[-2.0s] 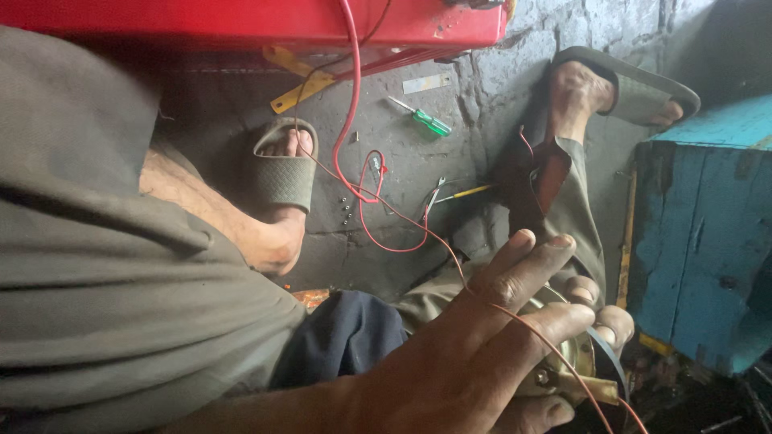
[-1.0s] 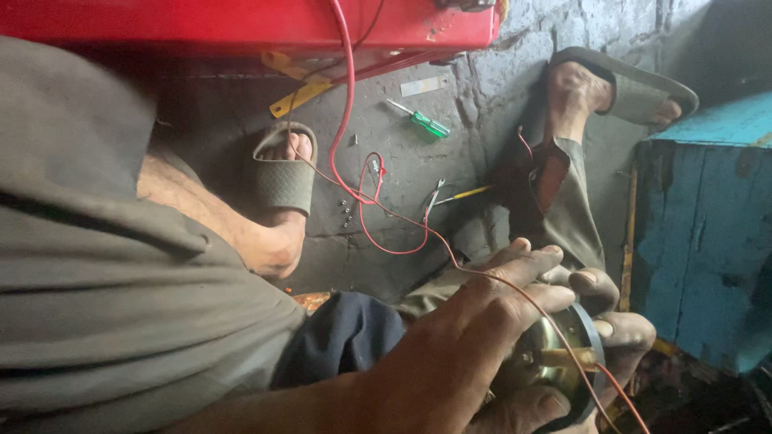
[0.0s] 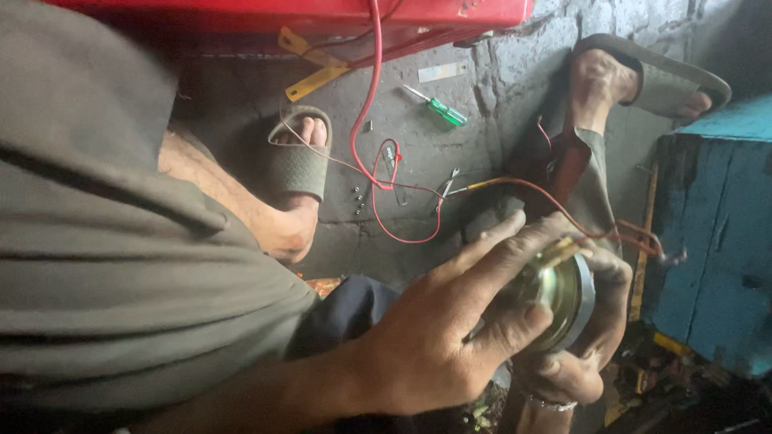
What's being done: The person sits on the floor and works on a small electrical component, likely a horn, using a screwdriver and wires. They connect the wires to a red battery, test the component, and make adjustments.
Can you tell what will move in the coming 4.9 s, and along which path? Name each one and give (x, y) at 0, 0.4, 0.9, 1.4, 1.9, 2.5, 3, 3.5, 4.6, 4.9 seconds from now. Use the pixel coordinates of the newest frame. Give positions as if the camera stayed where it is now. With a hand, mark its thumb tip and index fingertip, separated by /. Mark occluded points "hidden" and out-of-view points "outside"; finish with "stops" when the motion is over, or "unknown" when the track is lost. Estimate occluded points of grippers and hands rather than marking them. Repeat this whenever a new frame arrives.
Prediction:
round metal and black plastic horn with wires: (552, 295) (548, 285) (522, 265) (506, 256) (496, 250) (498, 267) (513, 285) (524, 295) (492, 277) (490, 276)
left hand: (553, 318)/(556, 225) (541, 313)/(541, 221) (518, 279)/(499, 172) (530, 287)/(544, 195) (538, 292)/(537, 191) (513, 309)/(538, 231) (549, 334)/(576, 287) (560, 332)/(583, 296) (482, 267)/(473, 202) (496, 260)/(515, 221)
right hand: (552, 356)/(581, 266) (555, 339)/(571, 255) (546, 310)/(543, 224) (572, 266)/(516, 206) (563, 247)/(489, 209) (552, 254)/(498, 220) (553, 264)/(507, 233) (554, 283)/(510, 250) (533, 299)/(498, 236) (527, 290)/(482, 229)

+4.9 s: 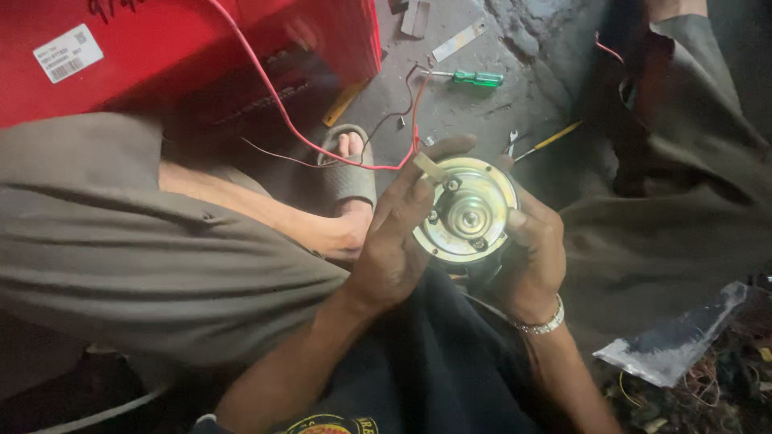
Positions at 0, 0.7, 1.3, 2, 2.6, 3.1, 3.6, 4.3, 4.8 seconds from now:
round metal and black plastic horn with wires: (466, 211) (456, 200) (444, 181) (440, 205) (455, 207) (464, 196) (454, 198) stops
left hand: (425, 187)/(466, 146) (420, 177)/(459, 137) (384, 153)/(443, 118) (363, 175)/(436, 133) (364, 204)/(434, 138) (349, 216)/(414, 110) (394, 257)/(423, 134) (408, 256)/(430, 131) (426, 272)/(418, 128)
right hand: (517, 212)/(470, 171) (517, 207)/(470, 180) (475, 239)/(484, 209) (512, 233)/(500, 212) (509, 211)/(520, 211) (525, 200)/(537, 195) (511, 215)/(527, 193) (493, 214)/(523, 192) (493, 225)/(524, 202)

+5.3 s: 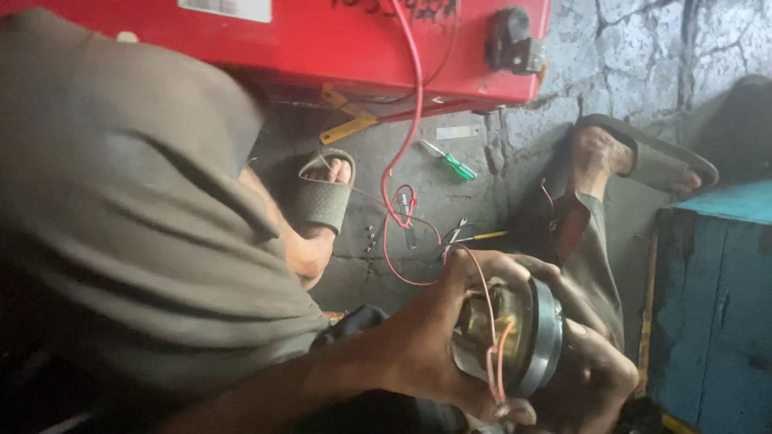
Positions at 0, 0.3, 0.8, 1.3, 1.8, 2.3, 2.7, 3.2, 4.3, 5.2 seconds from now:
round metal and black plastic horn with wires: (510, 334) (523, 341) (531, 336) (530, 345) (535, 327) (521, 324) (515, 329) (508, 323) (496, 286) (457, 250)
left hand: (516, 425)/(510, 278) (519, 404)/(506, 279) (529, 393)/(526, 304) (529, 392)/(530, 307) (535, 368)/(539, 290) (522, 375)/(534, 277) (535, 353)/(547, 281) (526, 363)/(544, 282) (497, 340)/(505, 251) (467, 223)/(463, 204)
right hand: (560, 404)/(592, 326) (489, 377)/(575, 314) (530, 393)/(597, 326) (618, 410)/(644, 375) (606, 346)/(607, 294) (560, 326)/(527, 273) (533, 316)/(503, 270) (535, 307)/(507, 267) (538, 290)/(518, 260) (495, 252)/(519, 225)

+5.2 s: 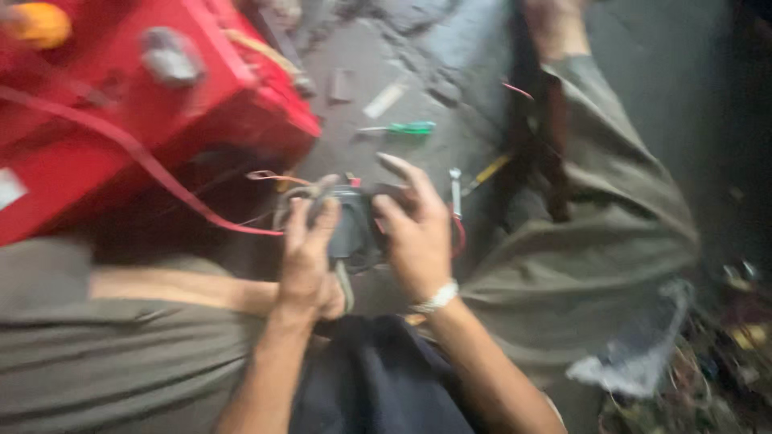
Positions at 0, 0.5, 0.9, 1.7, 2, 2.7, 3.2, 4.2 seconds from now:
round metal and black plastic horn with wires: (347, 229) (347, 236) (335, 246) (334, 240) (357, 187) (333, 180) (170, 162) (180, 142)
green-handled screwdriver: (402, 129) (402, 129) (402, 129) (414, 126) (471, 136) (430, 158) (403, 178) (346, 90)
left hand: (331, 204)/(336, 182) (345, 229)/(300, 198) (342, 242)/(317, 203) (342, 222)/(329, 201) (367, 161)/(350, 149) (350, 156)/(320, 141) (198, 129)/(131, 108) (209, 113)/(135, 106)
right hand: (378, 204)/(382, 161) (391, 204)/(382, 187) (381, 221)/(379, 187) (394, 139)/(396, 121) (437, 162)/(467, 127) (389, 185)/(424, 154) (322, 239)/(382, 209) (267, 148)/(315, 89)

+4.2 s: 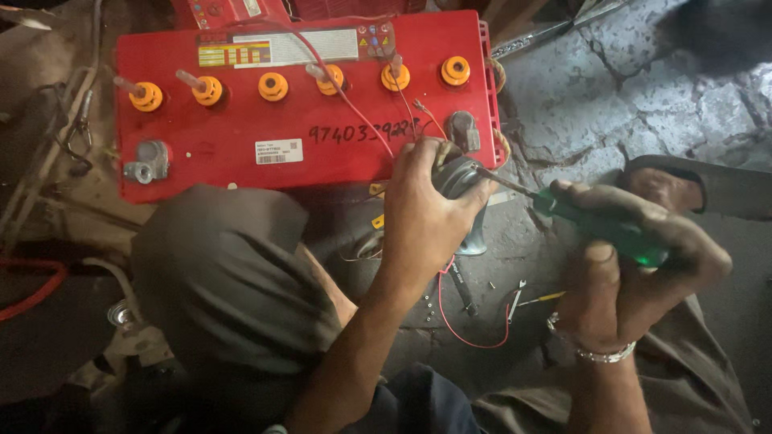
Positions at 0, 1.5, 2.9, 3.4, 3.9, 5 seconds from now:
round metal and black plastic horn with wires: (460, 187) (455, 189) (437, 206) (424, 213) (433, 208) (428, 207)
green-handled screwdriver: (579, 215) (571, 212) (557, 264) hidden hidden (515, 298)
left hand: (494, 183)/(452, 154) (488, 183)/(443, 156) (442, 172)/(435, 159) (406, 181)/(415, 166) (430, 185)/(425, 154) (448, 212)/(440, 181)
right hand: (599, 240)/(659, 230) (637, 233)/(713, 183) (565, 259)/(578, 242) (516, 296)/(523, 287) (488, 277)/(490, 276) (418, 315)/(409, 295)

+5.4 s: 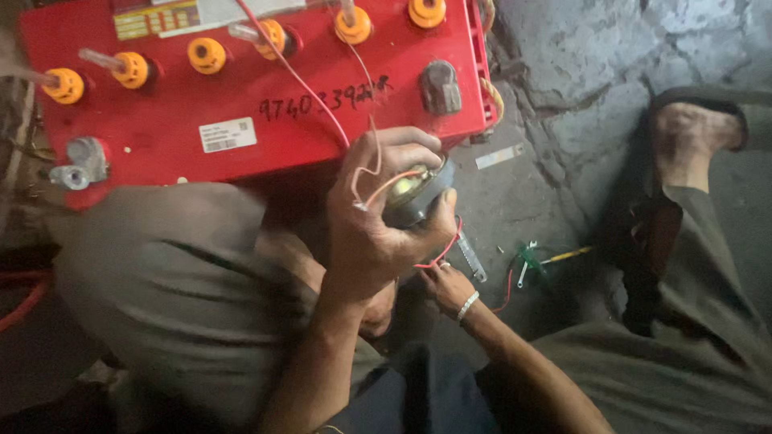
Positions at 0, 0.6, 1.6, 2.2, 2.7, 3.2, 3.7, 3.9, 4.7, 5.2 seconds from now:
round metal and black plastic horn with wires: (416, 193) (424, 195) (460, 265) (454, 261) (454, 266) (457, 264) (461, 254) (461, 258) (425, 219) (417, 231)
left hand: (447, 194)/(434, 164) (454, 195)/(437, 168) (494, 292)/(470, 226) (486, 282)/(462, 221) (504, 282)/(482, 231) (502, 278)/(484, 230) (487, 263)/(473, 238) (488, 261)/(478, 237) (444, 240)/(407, 200) (361, 213)/(375, 155)
right hand: (431, 297)/(422, 270) (429, 296)/(426, 273) (519, 258)/(519, 258) (511, 262)/(519, 236) (509, 257)/(538, 216) (511, 266)/(524, 224) (543, 259)/(566, 158) (555, 273)/(597, 141) (528, 208)/(526, 213) (497, 252)/(496, 246)

